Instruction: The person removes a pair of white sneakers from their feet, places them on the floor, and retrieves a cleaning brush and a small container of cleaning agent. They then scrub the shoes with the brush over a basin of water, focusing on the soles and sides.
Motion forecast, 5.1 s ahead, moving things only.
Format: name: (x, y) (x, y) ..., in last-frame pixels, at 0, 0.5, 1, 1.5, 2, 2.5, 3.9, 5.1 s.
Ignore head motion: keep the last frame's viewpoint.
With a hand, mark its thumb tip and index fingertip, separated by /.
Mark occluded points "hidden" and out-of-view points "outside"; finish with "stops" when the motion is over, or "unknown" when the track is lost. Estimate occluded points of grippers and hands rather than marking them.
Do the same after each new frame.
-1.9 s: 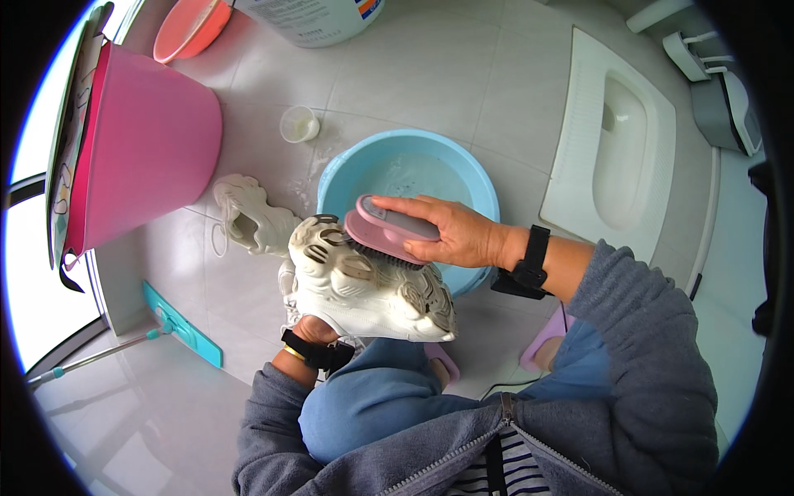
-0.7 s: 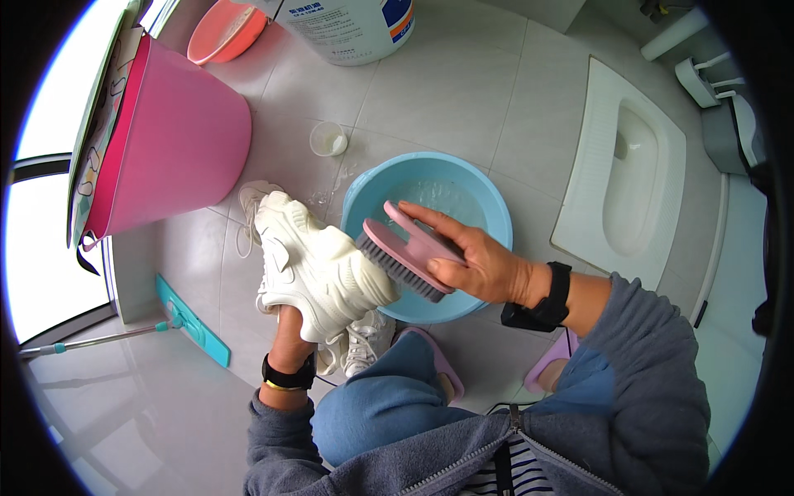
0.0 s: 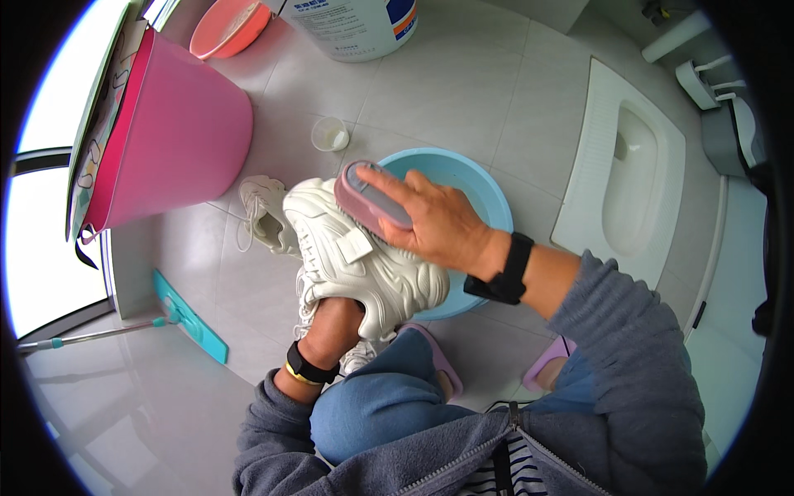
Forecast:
white chunky sneaker: (360, 260) (327, 250) (357, 255) (386, 264) (359, 256) (379, 256) (359, 257) (327, 226)
pink scrub brush: (375, 202) (423, 226) (401, 206) (412, 166) (436, 191) (404, 189) (401, 220) (394, 203)
left hand: (378, 303)/(357, 255) (352, 294)/(345, 260) (381, 303)/(381, 266) (387, 317)/(396, 282) (361, 302)/(370, 271) (373, 313)/(381, 289) (379, 297)/(356, 239) (352, 246)/(326, 219)
right hand: (396, 222)/(377, 170) (429, 234)/(425, 200) (413, 214)/(399, 162) (422, 185)/(415, 144) (446, 205)/(437, 163) (417, 202)/(400, 149) (423, 233)/(388, 192) (410, 242)/(408, 185)

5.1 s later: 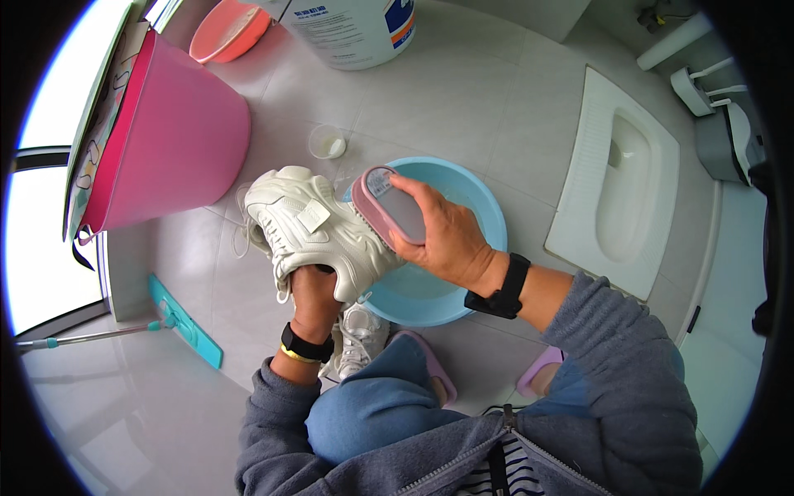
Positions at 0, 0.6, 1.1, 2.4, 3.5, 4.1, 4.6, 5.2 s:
white chunky sneaker: (323, 232) (306, 219) (294, 218) (304, 261) (317, 283) (315, 286) (356, 280) (376, 277)
pink scrub brush: (388, 210) (420, 224) (404, 229) (363, 209) (433, 215) (435, 238) stops
small clear plastic cup: (328, 141) (328, 141) (328, 141) (328, 141) (328, 141) (328, 141) (391, 105) (505, 197)
left hand: (347, 253)/(322, 225) (301, 247)/(281, 219) (327, 232)/(305, 209) (345, 244)/(330, 215) (275, 297)/(297, 270) (276, 307)/(301, 282) (315, 282)/(346, 264) (349, 293)/(370, 273)
right hand: (404, 249)/(403, 193) (428, 245)/(429, 195) (423, 251)/(402, 196) (402, 241)/(378, 164) (453, 223)/(441, 183) (361, 177)/(369, 163) (419, 140)/(423, 129) (521, 220)/(522, 209)

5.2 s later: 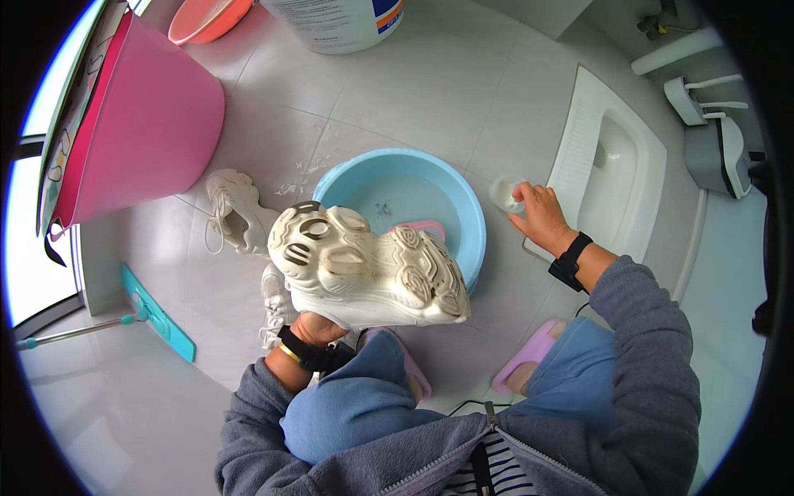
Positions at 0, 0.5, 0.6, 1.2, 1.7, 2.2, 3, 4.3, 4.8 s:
white chunky sneaker: (366, 270) (355, 267) (351, 264) (337, 256) (335, 258) (328, 260) (329, 260) (335, 259) (312, 252)
small clear plastic cup: (507, 193) (529, 196) stops
left hand: (338, 287)/(359, 265) (357, 315)/(355, 274) (357, 312)/(356, 277) (355, 294)/(341, 260) (329, 283)/(339, 251) (286, 277)/(323, 252) (290, 278)/(325, 254) (290, 276)/(321, 248) (320, 289)/(315, 261)
right hand: (513, 215)/(515, 204) (514, 210)/(506, 214) (513, 211)/(508, 216) (490, 248)/(461, 246) (445, 285)/(432, 261) (438, 284)/(427, 261) (436, 269)/(430, 256) (438, 270)/(437, 262) (450, 213)/(436, 228)

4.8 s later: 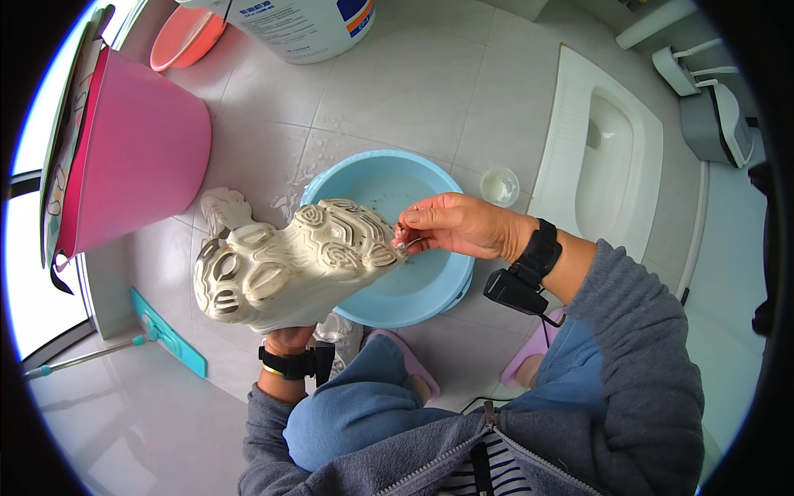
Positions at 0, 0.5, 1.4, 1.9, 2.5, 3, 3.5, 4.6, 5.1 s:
white chunky sneaker: (295, 264) (287, 271) (289, 274) (279, 283) (283, 285) (282, 286) (280, 284) (303, 275) (316, 261)
left hand: (305, 299)/(300, 272) (262, 300)/(283, 275) (255, 292)/(284, 261) (231, 308)/(263, 268) (235, 302)/(271, 266) (237, 303)/(270, 268) (237, 306)/(268, 270) (274, 297)/(281, 267) (341, 297)/(304, 243)
right hand: (405, 218)/(394, 234) (419, 202)/(415, 200) (368, 257)/(361, 252) (372, 244)/(354, 231) (363, 242)/(361, 241) (364, 246)/(356, 240) (367, 235)/(361, 233) (503, 201)/(498, 200) (445, 181)/(435, 198)

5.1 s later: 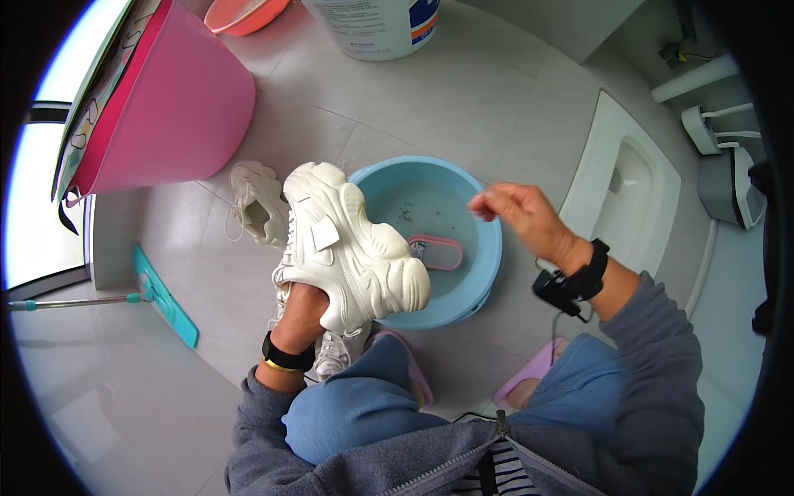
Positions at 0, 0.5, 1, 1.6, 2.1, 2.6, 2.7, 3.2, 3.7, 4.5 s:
white chunky sneaker: (347, 250) (348, 252) (361, 252) (347, 243) (346, 242) (330, 241) (320, 238) (314, 240) (379, 263) (293, 223)
pink scrub brush: (434, 253) (434, 253) (434, 253) (434, 253) (434, 253) (434, 253) (434, 253) (427, 247) (390, 169) (402, 260)
left hand: (366, 290)/(338, 231) (366, 296)/(348, 241) (364, 301)/(366, 263) (355, 296)/(357, 262) (355, 294)/(357, 256) (337, 280)/(328, 242) (327, 274)/(318, 238) (327, 280)/(320, 250) (367, 309)/(378, 278) (329, 265)/(317, 233)
right hand: (488, 197)/(474, 212) (400, 282)/(378, 250) (412, 249)/(389, 225) (415, 252)/(390, 235) (420, 249)/(390, 226) (429, 287)/(395, 261) (437, 274)/(411, 256) (435, 256)/(416, 230) (399, 195)/(390, 147) (399, 257)/(384, 207)

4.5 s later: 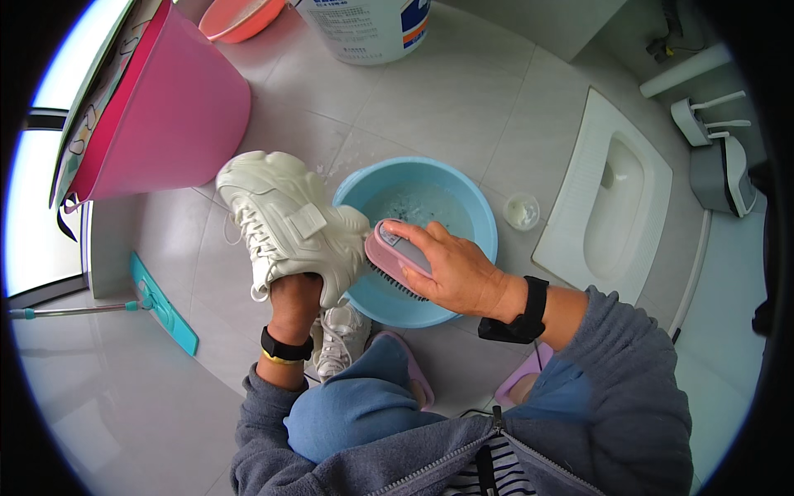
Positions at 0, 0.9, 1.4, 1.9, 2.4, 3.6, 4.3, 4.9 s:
white chunky sneaker: (292, 226) (287, 218) (310, 205) (334, 222) (331, 215) (337, 252) (376, 266) (380, 291)
pink scrub brush: (399, 258) (388, 234) (385, 181) (390, 204) (399, 192) (415, 224) (435, 202) (444, 228)
left hand: (328, 266)/(315, 234) (337, 235)/(320, 211) (314, 224)/(303, 195) (305, 212)/(345, 183) (302, 221)/(341, 197) (342, 311)/(344, 278) (370, 306)/(400, 280) (367, 316)/(395, 296)
right hand: (397, 255)/(381, 206) (390, 248)/(382, 200) (400, 224)/(407, 163) (400, 234)/(389, 178) (419, 230)/(400, 177) (427, 239)/(413, 186) (434, 199)/(415, 157) (442, 228)/(414, 206)

